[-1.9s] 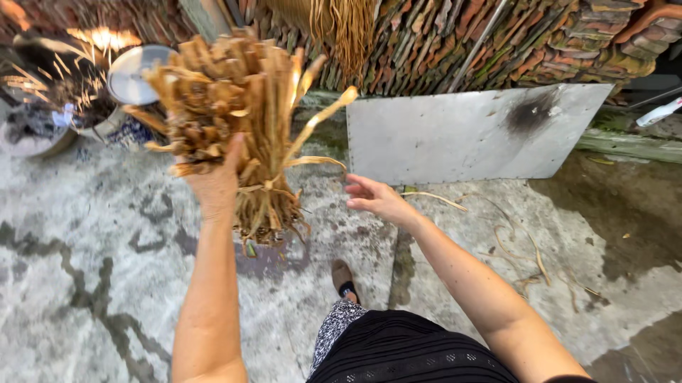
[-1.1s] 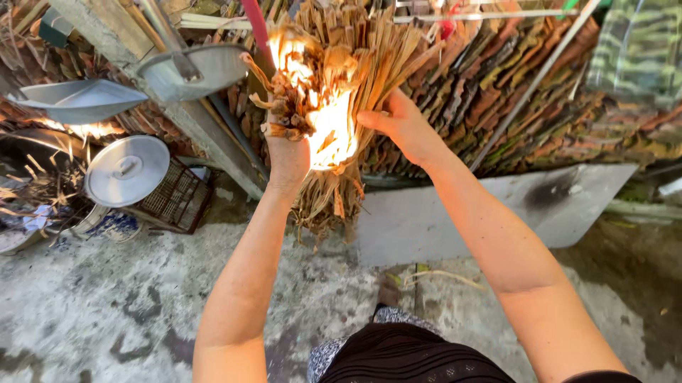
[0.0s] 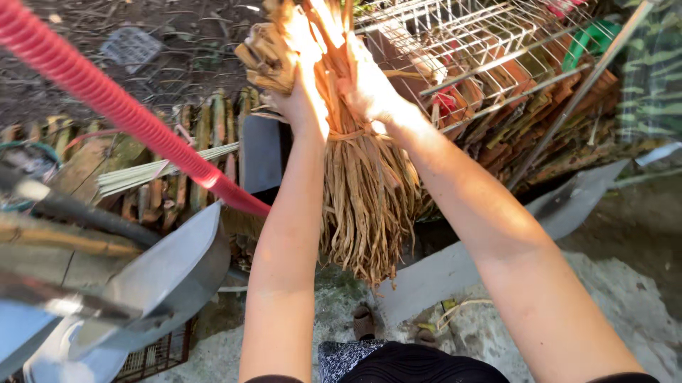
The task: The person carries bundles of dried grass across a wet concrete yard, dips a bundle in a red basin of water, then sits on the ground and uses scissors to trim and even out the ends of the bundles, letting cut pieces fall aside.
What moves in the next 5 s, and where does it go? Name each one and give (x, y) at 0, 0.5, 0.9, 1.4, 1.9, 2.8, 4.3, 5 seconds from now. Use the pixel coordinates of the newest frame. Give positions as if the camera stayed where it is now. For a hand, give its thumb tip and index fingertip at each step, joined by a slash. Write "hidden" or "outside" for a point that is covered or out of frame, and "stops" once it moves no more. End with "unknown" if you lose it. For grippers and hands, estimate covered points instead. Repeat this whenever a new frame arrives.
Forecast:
tied bundle of dried grass: (346, 138) (330, 145) (308, 137) (289, 148) (294, 224) stops
grey metal sheet: (480, 255) (480, 255) (480, 255) (480, 255) (480, 255) (468, 272) (462, 250) (461, 236)
left hand: (295, 59)/(271, 64) (317, 57)/(287, 58) (352, 122)/(316, 89) (349, 130)/(320, 109) (425, 328)/(431, 301) (412, 319)/(408, 296) (402, 281)/(401, 254) (526, 375)/(524, 359)
right hand: (333, 78)/(344, 24) (359, 177)/(360, 140) (360, 203)/(360, 169) outside outside outside outside outside

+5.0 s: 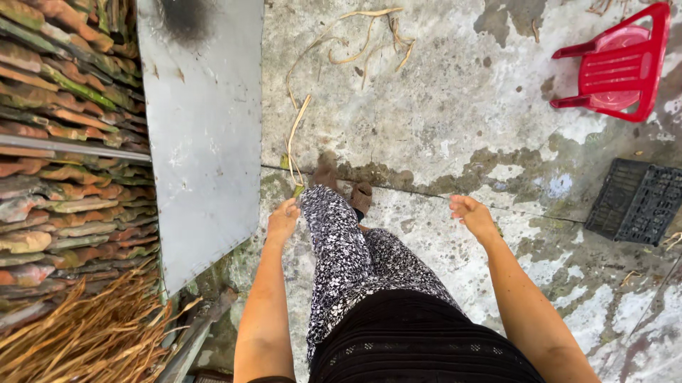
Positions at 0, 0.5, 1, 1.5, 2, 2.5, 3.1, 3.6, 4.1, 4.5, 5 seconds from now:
few long dried grass strands: (295, 130) (295, 130) (295, 130) (295, 130) (409, 52) (408, 107) (392, 50) outside outside outside (428, 33)
left hand: (303, 204)/(296, 190) (298, 141)/(293, 134) (319, 105)/(314, 98) (319, 109)/(312, 101) (325, 123)/(317, 111) (323, 112)/(315, 100) (415, 27)/(428, 5) (463, 30)/(475, 8) (429, 2)/outside outside/(411, 8) (427, 39)/(434, 53)
right hand: (448, 198)/(444, 189) (442, 136)/(433, 130) (400, 61)/(399, 58) (384, 24)/(377, 17) (392, 40)/(392, 45) (399, 85)/(402, 77) (431, 53)/(424, 41) (469, 5)/outside (427, 20)/(428, 9) outside outside

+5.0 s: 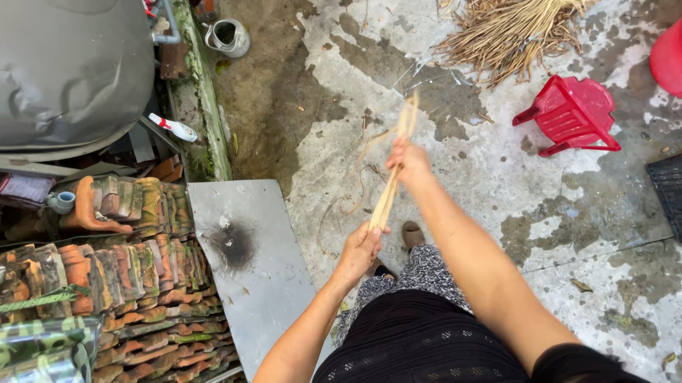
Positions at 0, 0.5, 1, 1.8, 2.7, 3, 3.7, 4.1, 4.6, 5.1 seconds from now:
few long dried grass strands: (391, 183) (478, 153) (563, 142) (645, 205) (658, 89) outside outside (652, 90) (620, 112) (620, 123)
left hand: (377, 226)/(387, 229) (423, 209)/(434, 206) (556, 183)/(559, 193) (627, 123)/(626, 137) outside outside outside outside outside outside
right hand: (403, 138)/(395, 142) (598, 89)/(563, 95) (583, 131)/(566, 138) outside outside outside outside outside outside outside

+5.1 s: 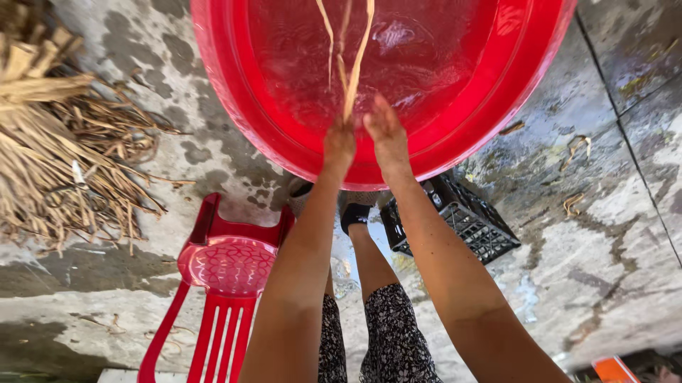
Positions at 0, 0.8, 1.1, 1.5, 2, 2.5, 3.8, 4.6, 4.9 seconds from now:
few long dried grass strands: (352, 69) (454, 245) (452, 362) outside outside outside (109, 135) hidden hidden
small red plastic chair: (226, 282) (226, 282) (226, 282) (226, 282) (226, 282) (226, 282) (236, 283) (88, 343) (56, 325)
left hand: (364, 111)/(368, 103) outside outside outside outside outside (217, 365)/(223, 357) outside outside
right hand: (359, 108)/(373, 90) (614, 16)/(588, 29) outside outside outside outside outside unknown

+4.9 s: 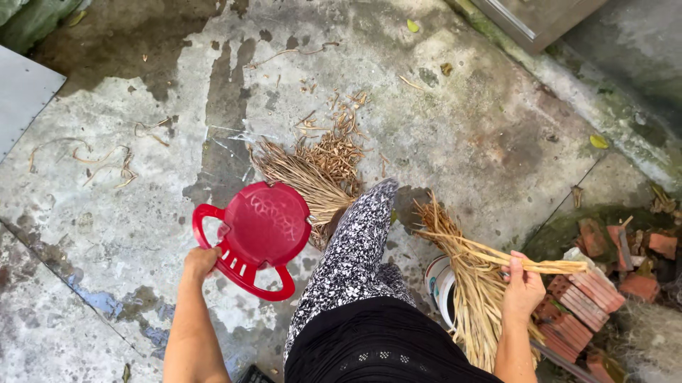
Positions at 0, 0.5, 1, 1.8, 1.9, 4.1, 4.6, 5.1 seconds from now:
few long dried grass strands: (517, 263) (550, 204) (521, 46) outside outside (258, 179) (241, 196) (245, 209)
small red plastic chair: (258, 234) (287, 268) (295, 238) (356, 189) (368, 188) hidden (366, 136) (366, 136)
left hand: (221, 248)/(215, 263) (255, 250)/(252, 255) (256, 235)/(256, 243) (389, 192)/(395, 199) (404, 189)/(407, 197) unknown
right hand: (516, 258)/(515, 252) (563, 198)/(559, 196) (532, 31)/(529, 31) outside outside (270, 184)/(269, 189) (225, 188)/(225, 193) (223, 194)/(226, 198)

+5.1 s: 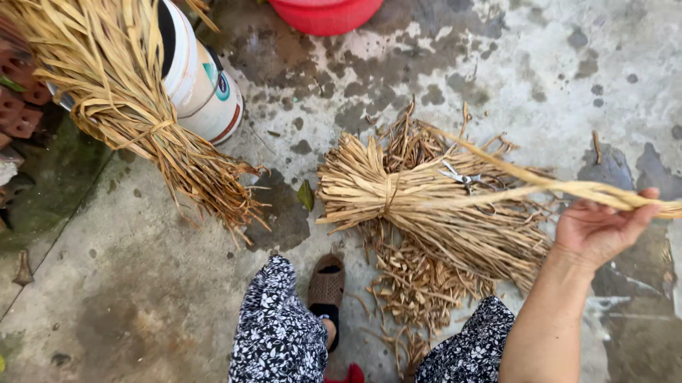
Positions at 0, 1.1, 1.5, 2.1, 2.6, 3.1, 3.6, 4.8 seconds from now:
few long dried grass strands: (581, 189) (528, 244) (528, 251) (425, 145) (424, 151) (437, 177) (469, 182) (497, 327)
metal scissors: (460, 178) (460, 178) (460, 178) (460, 178) (466, 183) (470, 186) (517, 201) (534, 380)
right hand: (655, 212)/(641, 204) (526, 251)/(525, 237) (542, 269)/(534, 255) (478, 214)/(482, 203) (478, 195)/(481, 186) (475, 199)/(484, 182) (514, 217)/(526, 196) (482, 363)/(549, 361)

